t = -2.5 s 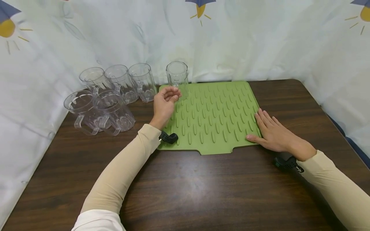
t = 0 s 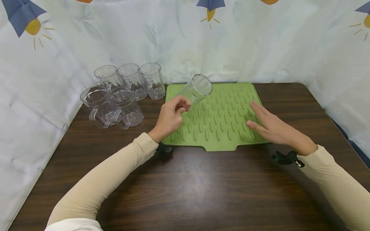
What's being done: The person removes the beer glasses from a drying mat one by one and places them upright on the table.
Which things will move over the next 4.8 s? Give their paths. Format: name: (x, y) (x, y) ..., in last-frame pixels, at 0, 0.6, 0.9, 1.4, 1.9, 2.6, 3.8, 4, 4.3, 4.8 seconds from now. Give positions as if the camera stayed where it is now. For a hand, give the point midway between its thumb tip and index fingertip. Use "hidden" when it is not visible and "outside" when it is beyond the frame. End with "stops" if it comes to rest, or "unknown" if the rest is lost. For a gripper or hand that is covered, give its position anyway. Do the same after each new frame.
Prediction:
clear beer glass with handle: (195, 91) (196, 95) (198, 96) (201, 99) (203, 102) (205, 105) stops
left hand: (181, 106) (179, 113) (181, 116) (184, 118) (189, 119) (199, 124) (199, 126) (199, 126) (200, 126) (200, 123)
right hand: (244, 112) (241, 100) (239, 97) (236, 94) (233, 93) (224, 96) (213, 106) stops

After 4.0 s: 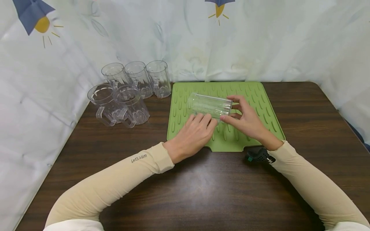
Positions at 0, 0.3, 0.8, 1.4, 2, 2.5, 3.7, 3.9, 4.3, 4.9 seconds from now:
clear beer glass with handle: (210, 106) (211, 106) (212, 105) (215, 102) (219, 98) (218, 97) (212, 96) (211, 97) (208, 96) (206, 95)
left hand: (205, 126) (206, 126) (207, 122) (197, 111) (188, 109) (191, 114) (193, 109) (193, 109) (190, 111) (187, 110)
right hand: (220, 107) (221, 108) (222, 106) (226, 104) (230, 99) (228, 98) (223, 98) (221, 98) (218, 98) (219, 95)

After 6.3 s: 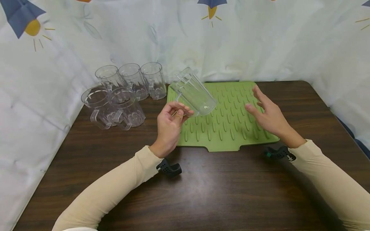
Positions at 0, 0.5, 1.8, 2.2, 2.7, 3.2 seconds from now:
clear beer glass with handle: (194, 92) (189, 94) (168, 102) (159, 104) (152, 106) hidden
left hand: (178, 108) (174, 109) (153, 117) (148, 119) (141, 120) unknown
right hand: (247, 95) (249, 102) (253, 120) unknown

